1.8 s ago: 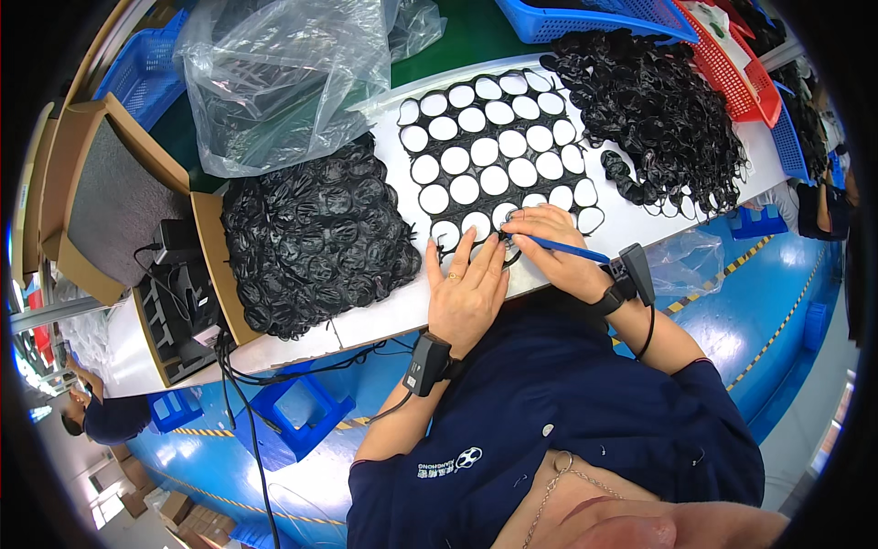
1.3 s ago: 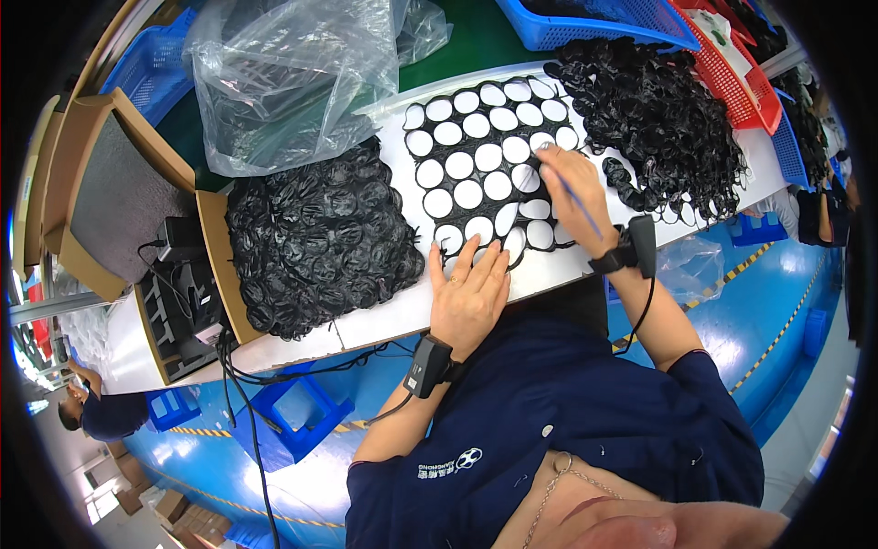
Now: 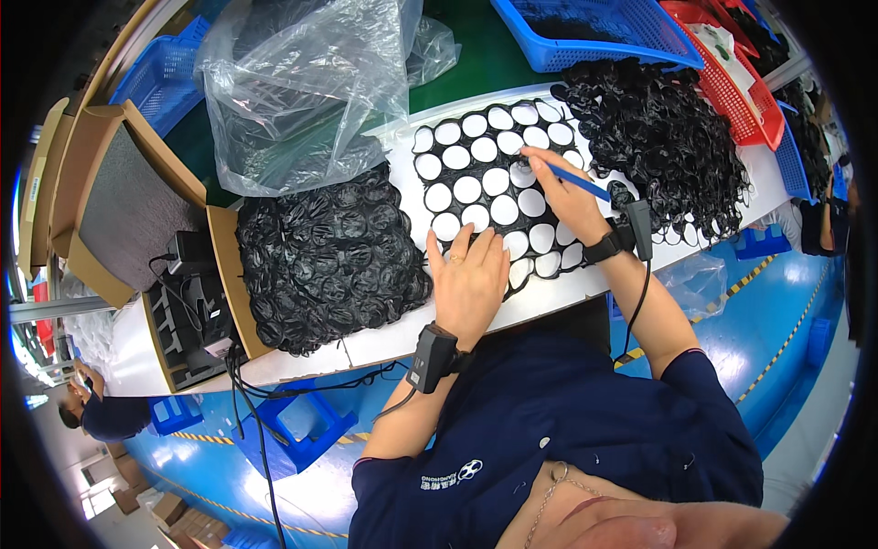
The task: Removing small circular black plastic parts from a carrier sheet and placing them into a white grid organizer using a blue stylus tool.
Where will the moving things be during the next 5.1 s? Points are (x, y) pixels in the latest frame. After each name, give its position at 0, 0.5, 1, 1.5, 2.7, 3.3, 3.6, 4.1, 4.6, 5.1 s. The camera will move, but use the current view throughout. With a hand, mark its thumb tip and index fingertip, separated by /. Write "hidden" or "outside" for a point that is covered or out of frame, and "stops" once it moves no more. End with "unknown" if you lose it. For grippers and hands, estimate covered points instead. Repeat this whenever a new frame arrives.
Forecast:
blue stylus tool: (571, 178) (552, 190) (551, 153) (534, 164) (531, 135) (519, 137) (518, 139) (517, 140) (490, 169) (723, 108)
left hand: (502, 256)/(496, 229) (498, 237)/(488, 205) (484, 206)/(478, 176) (486, 204)/(478, 173) (474, 174)/(464, 145) stops
right hand: (533, 164)/(524, 155) (512, 187)/(501, 181) (510, 149)/(500, 144) (496, 162)/(489, 156) (495, 128)/(487, 122) (482, 136)/(476, 132) (482, 138)/(476, 134) (481, 137)/(475, 134) (485, 142)/(477, 124) (703, 68)/(685, 51)

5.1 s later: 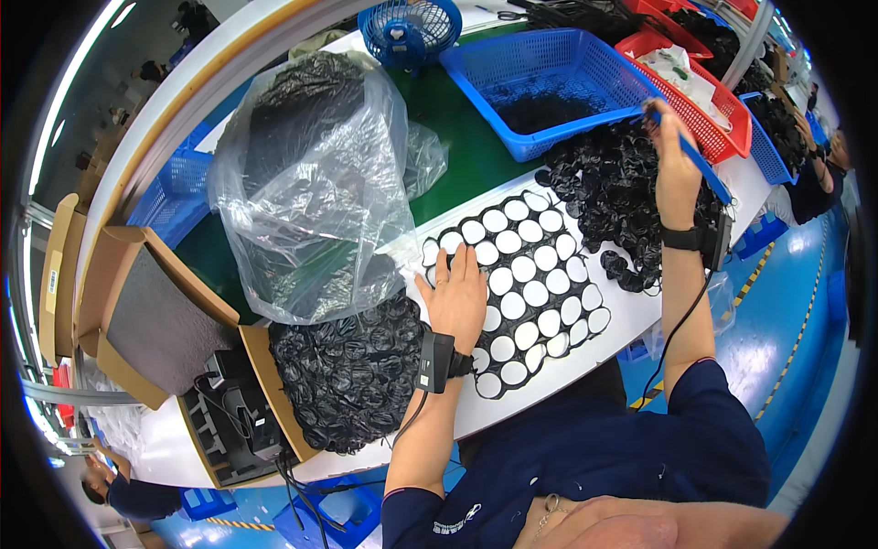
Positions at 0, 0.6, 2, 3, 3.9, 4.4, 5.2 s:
blue stylus tool: (691, 152) hidden (640, 204) (647, 324) (616, 323) (623, 320) (572, 375)
left hand: (478, 276)/(469, 250) (477, 276)/(465, 252) (466, 423)/(463, 431) (504, 401)/(501, 393) (502, 429)/(499, 428) (503, 418)/(502, 413) (504, 399)/(508, 387)
right hand: (667, 120)/(649, 106) (553, 93)/(556, 97) (607, 199)/(588, 199) (620, 308)/(614, 297) (593, 310)/(586, 302) (591, 318)/(580, 303) (540, 380)/(531, 371)

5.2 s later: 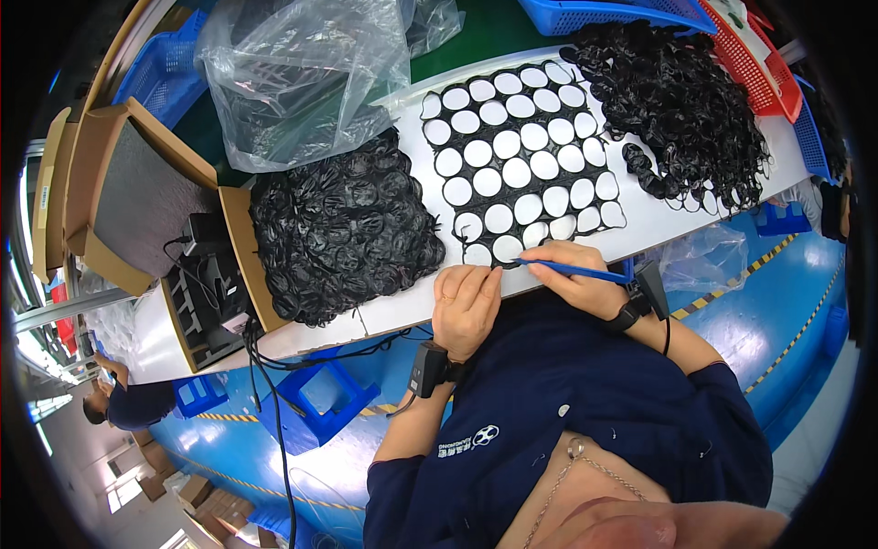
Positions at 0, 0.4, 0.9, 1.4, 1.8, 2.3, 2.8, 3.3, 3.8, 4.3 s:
blue stylus tool: (573, 270) (563, 272) (592, 216) (565, 244) (543, 264) (543, 208) (530, 221) (539, 201) (521, 240) (528, 171)
left hand: (493, 284)/(500, 270) (495, 283)/(500, 270) (494, 282)/(497, 270) (499, 271)/(497, 250) (497, 269)/(496, 250) (495, 235)/(484, 206) (495, 234)/(483, 205) (488, 232)/(483, 208) (485, 234)/(482, 209) (483, 206)/(471, 177)
right hand: (536, 268)/(528, 256) (525, 274)/(516, 261) (547, 205)/(538, 188) unknown

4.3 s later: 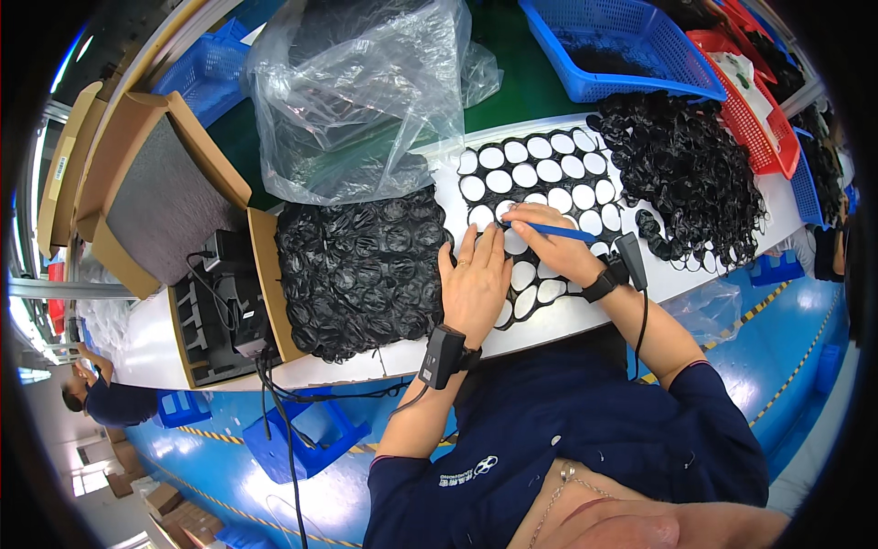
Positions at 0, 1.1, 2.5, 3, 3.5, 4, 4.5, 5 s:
blue stylus tool: (550, 231) (543, 193) (512, 172) (531, 173) (525, 176) (568, 140) (564, 233) (569, 216)
left hand: (505, 260)/(497, 232) (504, 230)/(493, 200) (426, 163)/(419, 156) (476, 205)/(474, 178) (481, 206)/(479, 180) (481, 203)/(479, 178) (475, 203)/(478, 180) (472, 197)/(474, 175)
right hand: (518, 228)/(507, 217) (510, 191)/(500, 184) (499, 166)/(492, 157) (502, 166)/(493, 156) (496, 172)/(488, 167) (557, 120)/(557, 107) (538, 213)/(533, 195) (539, 202)/(534, 187)

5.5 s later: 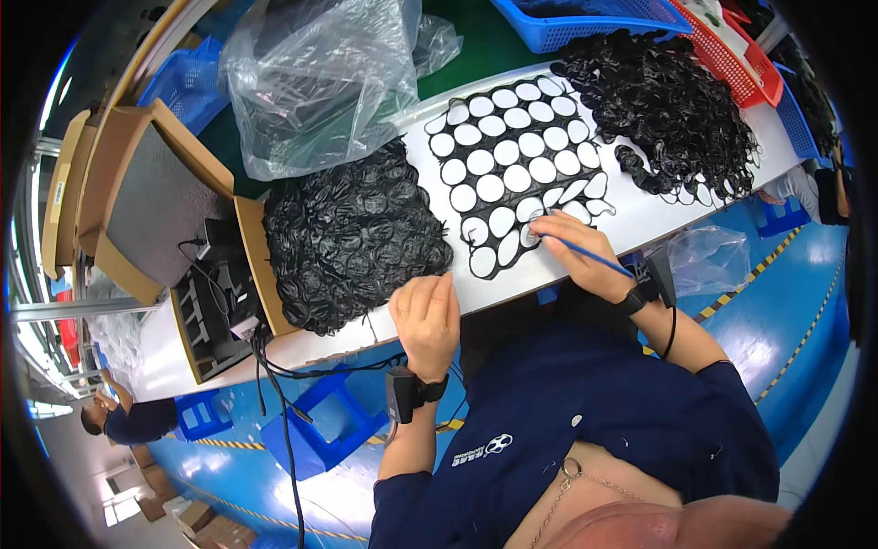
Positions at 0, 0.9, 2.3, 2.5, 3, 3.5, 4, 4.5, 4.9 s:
blue stylus tool: (586, 254) hidden (553, 241) (544, 243) (532, 284) (529, 206) (524, 211) (519, 254) (531, 154)
left hand: (449, 291)/(448, 276) (478, 300)/(482, 285) (481, 285)/(482, 266) (481, 279)/(483, 255) (480, 276)/(481, 254) (473, 247)/(466, 222) (476, 250)/(467, 224) (474, 253)/(467, 226) (468, 242)/(462, 217)

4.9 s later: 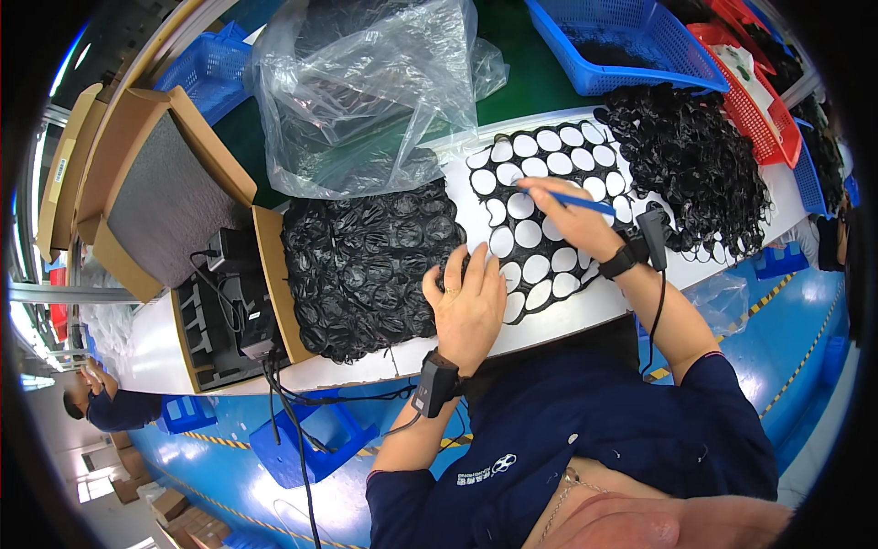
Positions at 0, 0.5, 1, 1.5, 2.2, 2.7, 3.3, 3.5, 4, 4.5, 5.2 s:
blue stylus tool: (569, 200) (563, 210) (549, 217) (546, 222) (534, 248) (537, 193) (528, 212) (523, 206) (542, 157) (543, 158) (521, 164)
left hand: (498, 281)/(495, 256) (479, 228)/(478, 222) (480, 268)/(488, 234) (481, 267)/(490, 233) (481, 266)/(488, 235) (482, 235)/(484, 202) (480, 235)/(480, 201) (479, 236)/(479, 203) (474, 196)/(466, 184) (464, 180)/(461, 165) (459, 199)/(464, 172)
right hand: (535, 193)/(522, 184) (527, 203)/(517, 194) (511, 224)/(501, 218) (508, 227)/(498, 221) (510, 215)/(502, 197) (502, 193)/(493, 188) (498, 205)/(489, 191) (500, 176)/(490, 158) (507, 150)/(497, 142) (507, 152)/(498, 143) (486, 164)/(482, 159)

